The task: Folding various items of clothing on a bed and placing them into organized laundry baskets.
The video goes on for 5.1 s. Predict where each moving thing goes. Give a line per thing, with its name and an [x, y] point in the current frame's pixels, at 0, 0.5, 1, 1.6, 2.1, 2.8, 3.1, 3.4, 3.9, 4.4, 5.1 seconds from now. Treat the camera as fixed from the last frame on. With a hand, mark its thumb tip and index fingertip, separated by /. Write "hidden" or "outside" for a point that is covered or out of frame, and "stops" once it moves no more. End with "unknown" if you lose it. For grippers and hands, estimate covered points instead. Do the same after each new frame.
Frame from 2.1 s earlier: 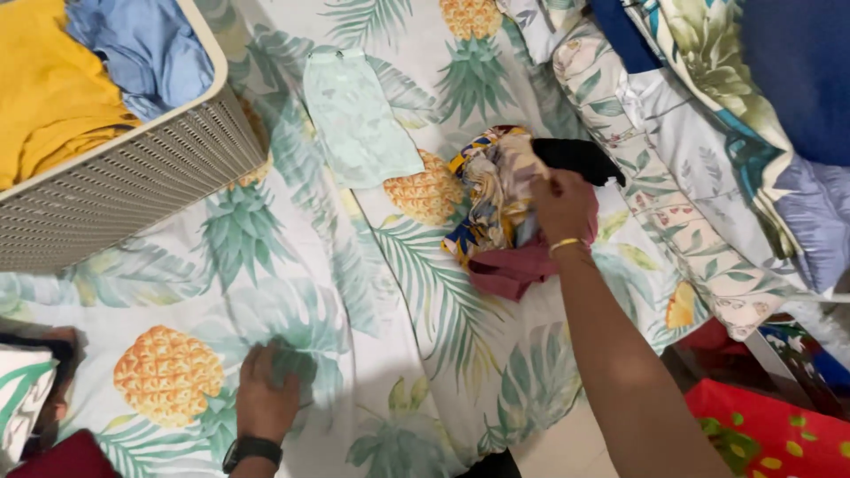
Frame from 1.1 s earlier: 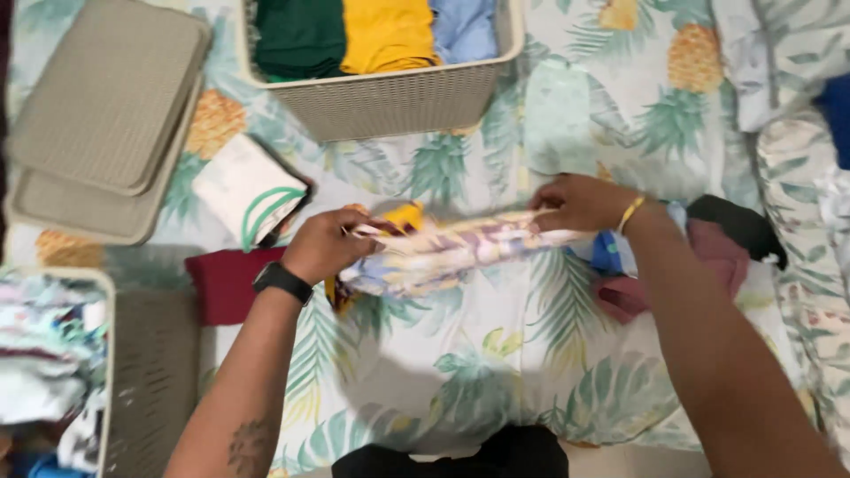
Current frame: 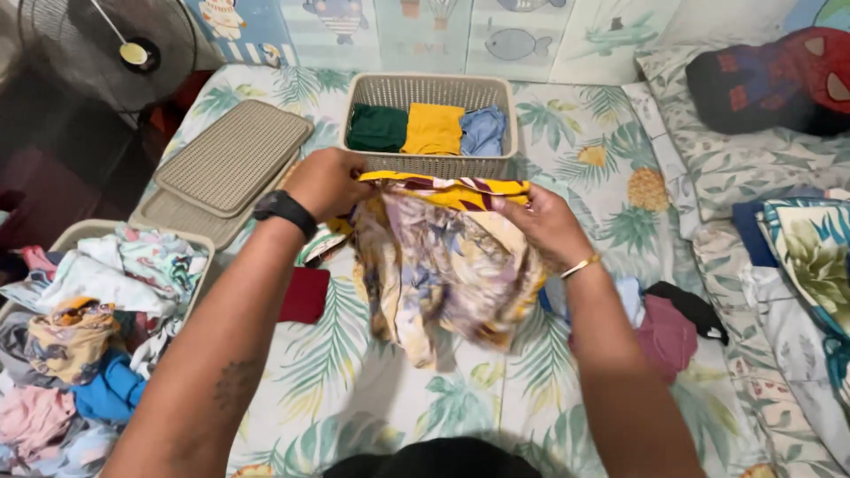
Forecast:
yellow and blue patterned garment: [438, 259] [440, 268] [446, 260] [438, 282] [430, 289] [440, 284] [434, 313] stops
left hand: [372, 190]/[368, 178] [421, 208]/[440, 192] [431, 223]/[442, 212] [436, 231]/[433, 236] [426, 226]/[437, 236] [446, 294]/[440, 248] [428, 282]/[434, 270] [415, 264]/[426, 276] [416, 287]/[424, 276] [420, 284]/[425, 287] [419, 280]/[428, 288]
right hand: [500, 203]/[498, 196] [500, 240]/[495, 230] [474, 233]/[469, 225] [470, 255]/[463, 233] [452, 261]/[445, 256] [451, 267]/[449, 260] [453, 279]/[447, 277] [447, 291]/[443, 284] [471, 280]/[464, 273] [478, 282]/[458, 271] [457, 290]/[453, 287]

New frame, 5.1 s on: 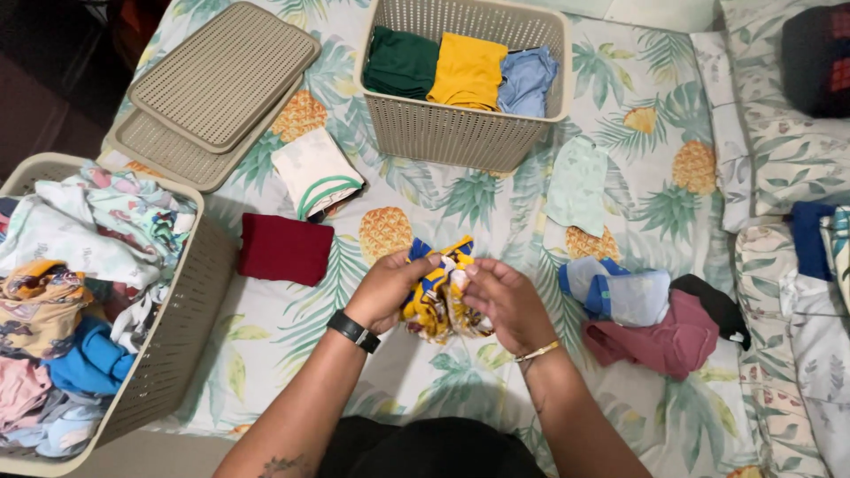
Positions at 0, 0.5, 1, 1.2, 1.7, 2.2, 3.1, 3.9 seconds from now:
yellow and blue patterned garment: [441, 295] [440, 291] [442, 296] [442, 295] [450, 298] [466, 303] [456, 295] [442, 262]
left hand: [435, 259]/[444, 268] [449, 274]/[452, 272] [445, 269]/[450, 270] [450, 268]/[454, 269] [460, 268]/[458, 267] [481, 272]/[481, 263] [462, 248]/[459, 242] [456, 214]/[455, 206]
right hand: [474, 271]/[470, 266] [473, 275]/[466, 266] [466, 276]/[462, 266] [467, 274]/[462, 264] [478, 282]/[480, 265] [496, 271]/[499, 259] [478, 251]/[477, 241] [467, 218]/[470, 205]

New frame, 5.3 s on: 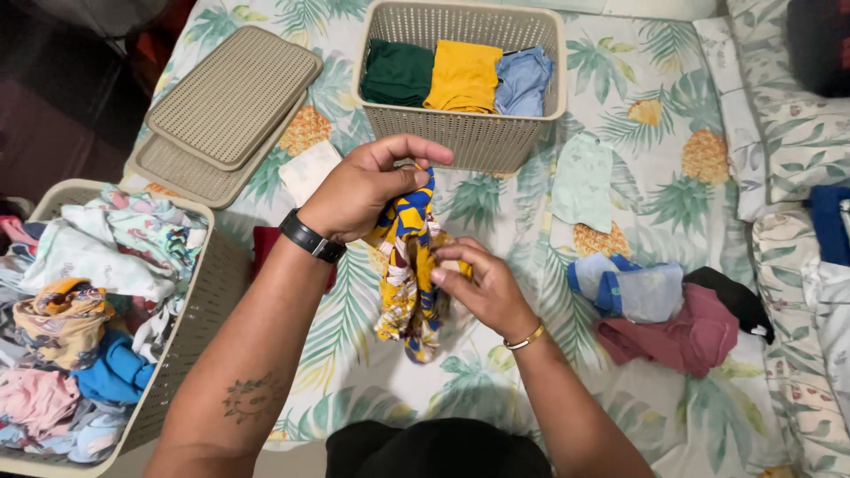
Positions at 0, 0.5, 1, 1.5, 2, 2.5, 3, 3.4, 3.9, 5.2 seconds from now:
yellow and blue patterned garment: [409, 263] [410, 271] [431, 304] [437, 299] [440, 308] [443, 304] [447, 292] [444, 282] [446, 294] [452, 279]
left hand: [426, 178]/[444, 158] [376, 182]/[364, 158] [429, 271]/[432, 276] [431, 275]/[438, 280] [434, 289]/[435, 291] [443, 281]/[444, 286] [444, 278]/[445, 284] [446, 276]/[448, 281] [444, 269]/[449, 276] [451, 239]/[451, 248]
right hand: [440, 273]/[436, 259] [428, 267]/[433, 259] [442, 282]/[445, 269] [461, 278]/[457, 261] [474, 278]/[465, 282] [468, 278]/[463, 276] [468, 283]/[460, 274] [452, 284]/[455, 272] [456, 280]/[458, 266] [469, 261]/[466, 247]

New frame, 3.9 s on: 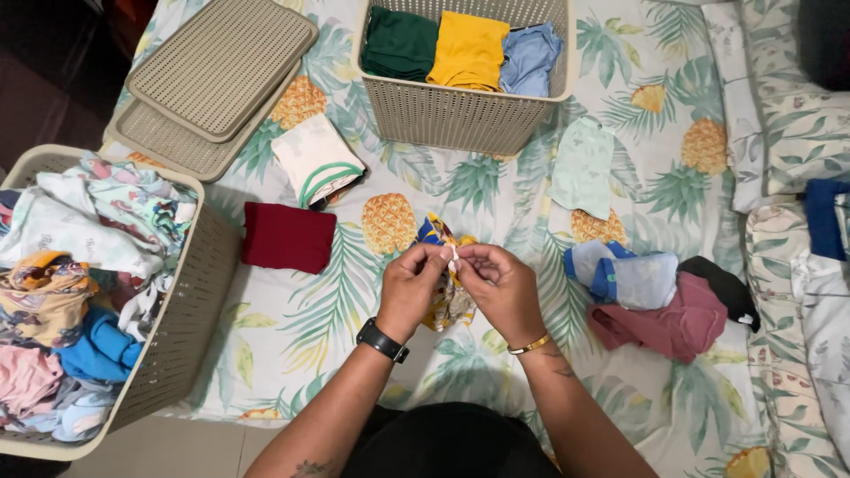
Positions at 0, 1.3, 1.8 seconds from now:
yellow and blue patterned garment: [448, 279] [455, 264] [448, 258]
left hand: [447, 254]/[451, 261] [456, 223]/[455, 233] [446, 192]/[433, 209]
right hand: [458, 265]/[461, 251] [472, 246]/[470, 231] [482, 241]/[481, 234]

